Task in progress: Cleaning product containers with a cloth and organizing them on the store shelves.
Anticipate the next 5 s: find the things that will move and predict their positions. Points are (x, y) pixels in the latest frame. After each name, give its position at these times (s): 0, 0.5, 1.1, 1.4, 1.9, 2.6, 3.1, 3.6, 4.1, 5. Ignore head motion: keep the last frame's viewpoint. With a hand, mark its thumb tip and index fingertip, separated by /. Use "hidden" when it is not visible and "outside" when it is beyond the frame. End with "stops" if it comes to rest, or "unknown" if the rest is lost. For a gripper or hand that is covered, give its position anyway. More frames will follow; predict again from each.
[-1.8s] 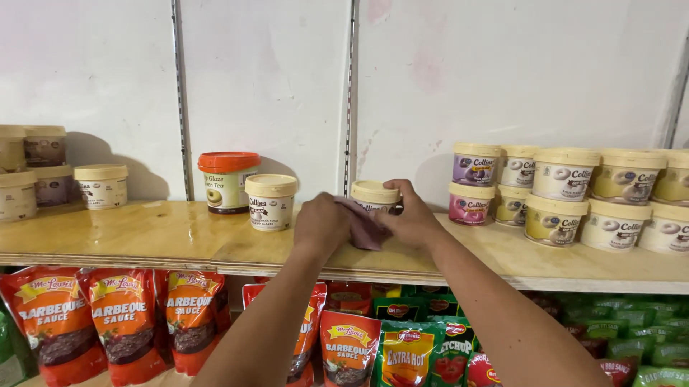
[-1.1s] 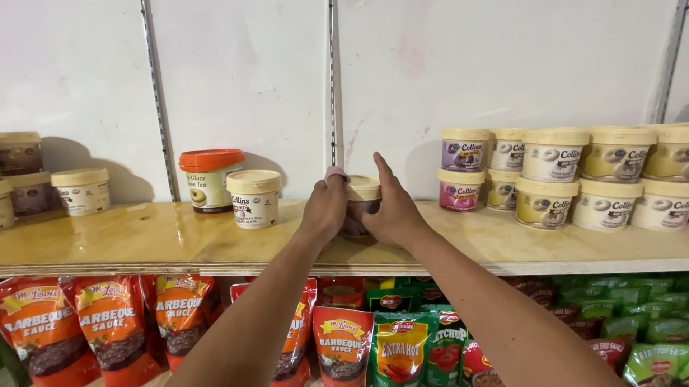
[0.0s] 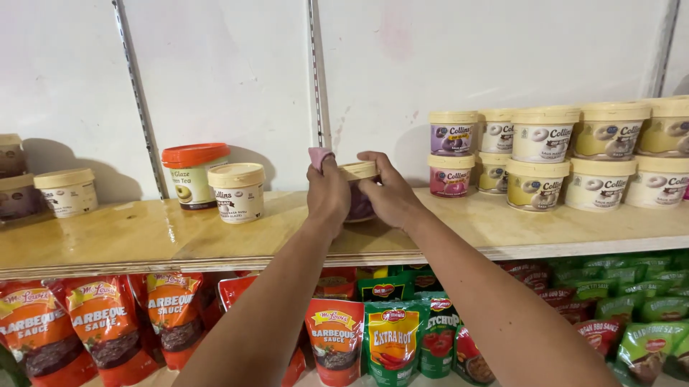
purple cloth: (319, 158) (345, 165) (361, 187) (386, 194) (387, 207) (387, 206) (388, 205) (389, 204) (385, 203) (254, 164)
purple Collins tub: (358, 191) (375, 194) (384, 191) (401, 187) (462, 187) (470, 186) (484, 187) (489, 187) (486, 189) (496, 184)
left hand: (326, 157)/(319, 168) (347, 174)/(336, 196) (362, 193)/(354, 201) (375, 199)/(360, 209) (378, 214)/(368, 213) (377, 213)/(368, 212) (377, 214)/(368, 213) (377, 213)/(369, 212) (372, 210)/(365, 210) (281, 188)/(242, 150)
right hand: (362, 183)/(362, 150) (366, 151)/(396, 163) (362, 184)/(400, 177) (399, 179)/(410, 174) (450, 186)/(479, 164) (480, 192)/(478, 167) (480, 180)/(481, 165) (477, 177)/(479, 159) (465, 182)/(463, 140) (254, 160)/(257, 115)

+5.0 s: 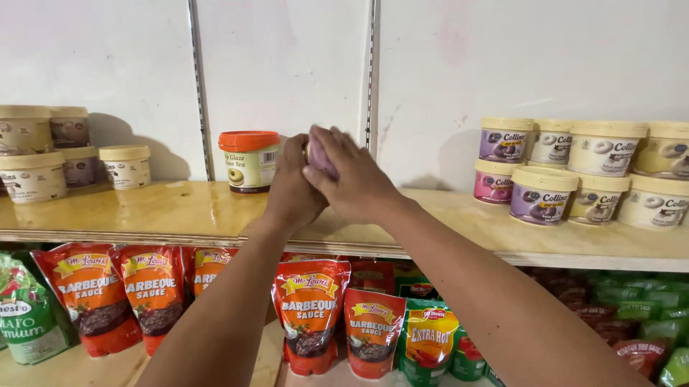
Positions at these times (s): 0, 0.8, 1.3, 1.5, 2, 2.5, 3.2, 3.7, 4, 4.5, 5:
purple cloth: (320, 154) (445, 120) (454, 157) (458, 173) (485, 251) (515, 239) (520, 241) (516, 241) (512, 241) hidden hidden
white Collins tub: hidden (411, 157) (451, 161) (491, 152) (563, 149) stops
left hand: (333, 180)/(300, 140) (404, 145)/(428, 135) (450, 175)/(434, 170) (490, 185)/(449, 152) (531, 217)/(499, 199) (576, 208)/(524, 200) (584, 211)/(503, 191) (580, 217)/(529, 208) (572, 215)/(530, 205) (452, 228)/(432, 221) (208, 205)/(190, 223)
right hand: (319, 150)/(330, 107) (433, 140)/(405, 147) (438, 146)/(467, 142) (469, 152)/(492, 129) (557, 145)/(586, 122) (584, 144)/(580, 129) (597, 146)/(588, 129) (596, 142)/(588, 128) (598, 144)/(606, 93) (457, 225)/(438, 204) (413, 216)/(422, 226)

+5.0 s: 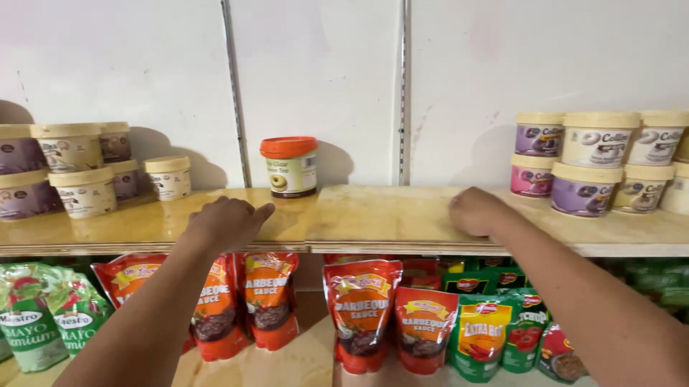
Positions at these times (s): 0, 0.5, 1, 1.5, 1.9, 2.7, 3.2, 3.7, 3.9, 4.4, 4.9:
purple cloth: hidden hidden hidden hidden hidden (215, 196) (222, 213) (204, 223) (176, 209) hidden hidden
left hand: (271, 204)/(250, 222) (217, 196)/(220, 208) (130, 196)/(136, 207) (220, 210)/(232, 206) (182, 203)/(165, 200) (194, 206)/(196, 201) (213, 211)/(201, 225) (183, 219)/(179, 220) (162, 204)/(156, 205) (164, 220)/(171, 222) (1, 219)/outside
right hand: (454, 209)/(462, 218) (334, 162)/(330, 180) (161, 226)/(183, 229) (232, 213)/(261, 188) (235, 216)/(267, 189) (239, 211)/(271, 198) (243, 214)/(272, 196) (238, 215)/(266, 209) (241, 212)/(269, 207) (190, 229)/(202, 220) (186, 232)/(194, 224)

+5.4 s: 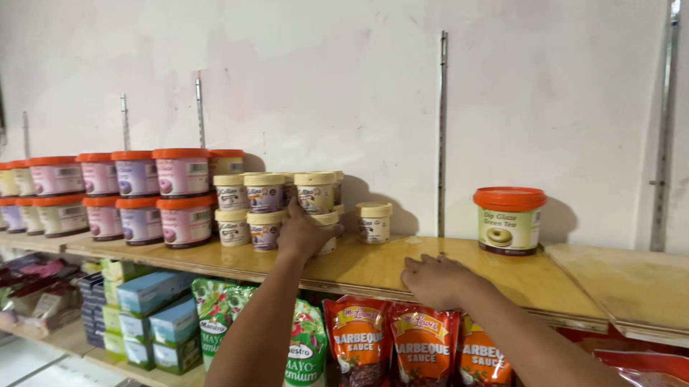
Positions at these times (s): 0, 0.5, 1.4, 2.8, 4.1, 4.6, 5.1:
purple cloth: hidden (307, 237) (335, 258) (385, 255) (399, 248) hidden hidden
yellow Collins tub: (314, 192) (393, 207) (435, 226) (555, 252) stops
white Collins tub: (323, 232) (368, 227) (389, 223) hidden (488, 236) stops
brown Collins tub: (338, 188) (338, 188) (338, 188) (338, 188) (341, 176) (378, 201) (433, 231)
left hand: (340, 232)/(290, 203) (367, 249)/(360, 204) (396, 247)/(381, 198) (466, 228)/(456, 206) (344, 199)/(318, 178) (394, 227)/(366, 198) (350, 263)/(360, 220)
right hand: (415, 282)/(412, 276) (400, 237)/(464, 179) (429, 259)/(443, 211) (459, 214)/(480, 183) (407, 239)/(411, 241) (407, 221)/(426, 198) (428, 230)/(437, 217)

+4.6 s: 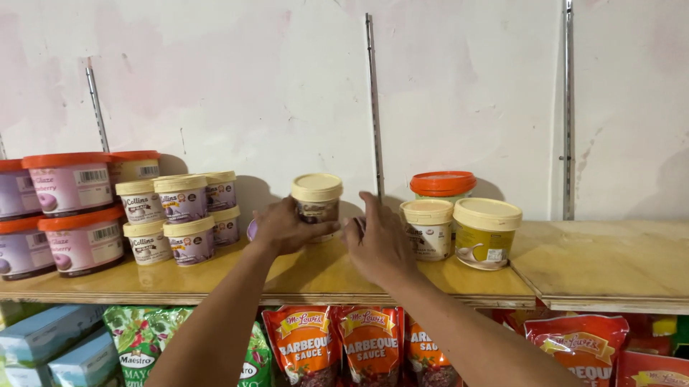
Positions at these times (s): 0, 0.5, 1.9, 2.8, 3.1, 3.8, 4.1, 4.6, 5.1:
purple cloth: hidden hidden hidden (318, 198) (333, 249) stops
brown Collins tub: (317, 201) (375, 227) (391, 209) stops
purple Collins tub: (262, 227) (288, 230) (346, 231) (332, 225) stops
white Collins tub: (321, 230) (321, 230) (301, 218) (378, 256) stops
purple Collins tub: (181, 198) (181, 198) (181, 198) (181, 198) (163, 199) (282, 238) (282, 238) (277, 229) (272, 223)
purple Collins tub: (191, 241) (191, 241) (191, 241) (191, 241) (184, 238) (220, 233) (252, 231) (291, 246) (291, 246)
left hand: (336, 227)/(304, 198) (293, 270)/(300, 223) (301, 208)/(279, 201) (322, 236)/(308, 206) (207, 226)/(123, 199) (240, 255)/(226, 210) (263, 216)/(232, 200) (284, 206)/(295, 209) (275, 205)/(263, 233)
right hand: (347, 220)/(365, 193) (371, 226)/(378, 211) (359, 226)/(365, 210) (311, 200)/(319, 191) (319, 228)/(321, 227) (304, 237)/(307, 202) (303, 233)/(309, 208) (316, 222)/(319, 206) (311, 220)/(316, 207)

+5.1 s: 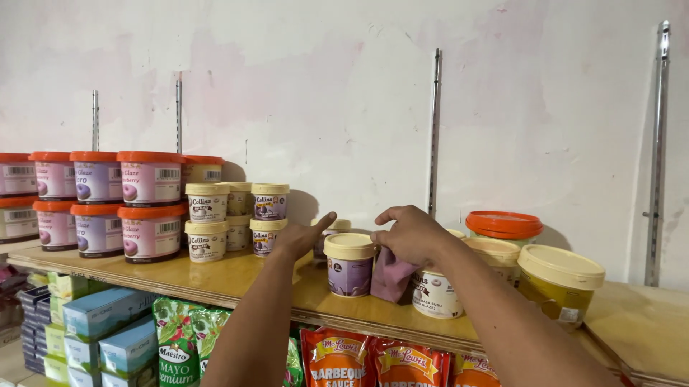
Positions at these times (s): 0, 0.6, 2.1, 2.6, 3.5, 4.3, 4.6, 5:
purple cloth: (392, 275) (389, 246) outside outside outside outside hidden hidden
yellow Collins tub: (559, 284) (559, 284) outside outside outside outside outside outside
left hand: (336, 220)/(320, 245) (314, 196)/(307, 203) outside outside outside outside outside outside
right hand: (375, 240)/(379, 228) (402, 210)/(388, 210) outside outside outside outside outside outside

